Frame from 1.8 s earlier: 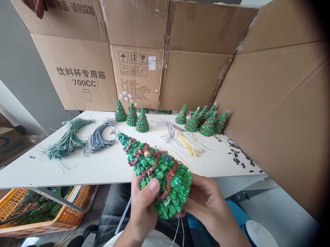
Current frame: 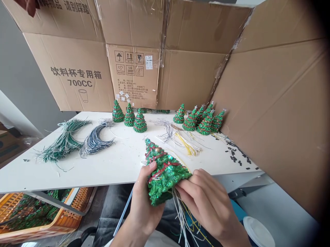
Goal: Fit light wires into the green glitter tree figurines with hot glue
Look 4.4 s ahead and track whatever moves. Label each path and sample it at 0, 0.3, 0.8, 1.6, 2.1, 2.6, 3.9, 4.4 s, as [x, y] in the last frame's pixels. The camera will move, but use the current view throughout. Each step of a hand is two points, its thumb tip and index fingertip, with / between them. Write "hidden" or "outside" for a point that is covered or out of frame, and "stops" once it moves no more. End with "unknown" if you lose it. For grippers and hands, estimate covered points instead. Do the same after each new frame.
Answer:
green glitter tree figurine: [163, 172] [163, 175] [160, 174] [163, 174] [173, 172] [176, 169] [178, 164] [178, 164]
bunch of white and yellow light wires: [185, 218] [183, 222] [176, 230] [176, 233] [175, 231] [171, 216] [171, 216] [169, 218]
right hand: [182, 183]/[175, 186] [181, 190]/[171, 191] [174, 189]/[170, 201] [181, 186]/[169, 194] [182, 186]/[175, 192] [182, 183]/[172, 192] [172, 181]/[170, 186] [172, 180]/[170, 186]

